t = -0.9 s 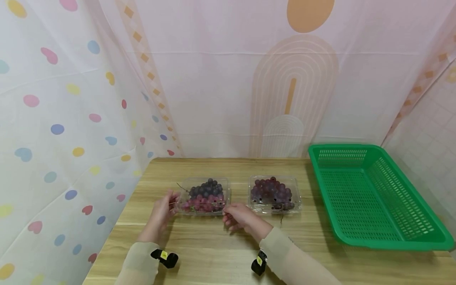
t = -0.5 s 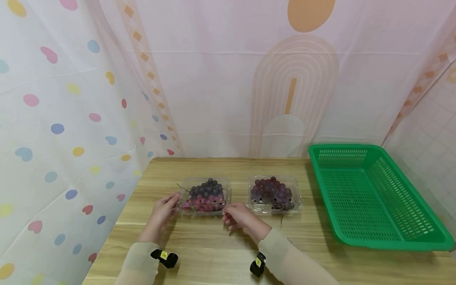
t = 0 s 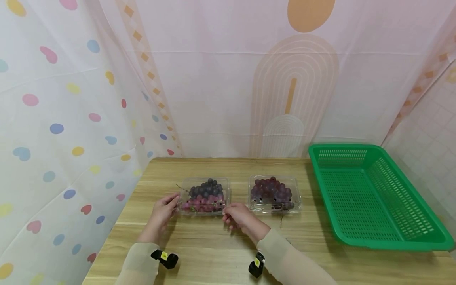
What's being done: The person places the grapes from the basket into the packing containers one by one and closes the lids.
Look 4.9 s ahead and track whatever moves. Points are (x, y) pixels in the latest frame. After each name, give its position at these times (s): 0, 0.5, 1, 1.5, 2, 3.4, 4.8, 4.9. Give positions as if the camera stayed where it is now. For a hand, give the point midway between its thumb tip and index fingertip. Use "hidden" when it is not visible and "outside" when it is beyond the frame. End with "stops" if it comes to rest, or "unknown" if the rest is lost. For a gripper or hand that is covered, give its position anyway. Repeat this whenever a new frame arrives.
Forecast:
left hand: (170, 194) (170, 193) (170, 193) (170, 193) (170, 194) (169, 207) stops
right hand: (213, 212) (215, 211) (218, 201) (214, 180) (218, 178) (219, 187) stops

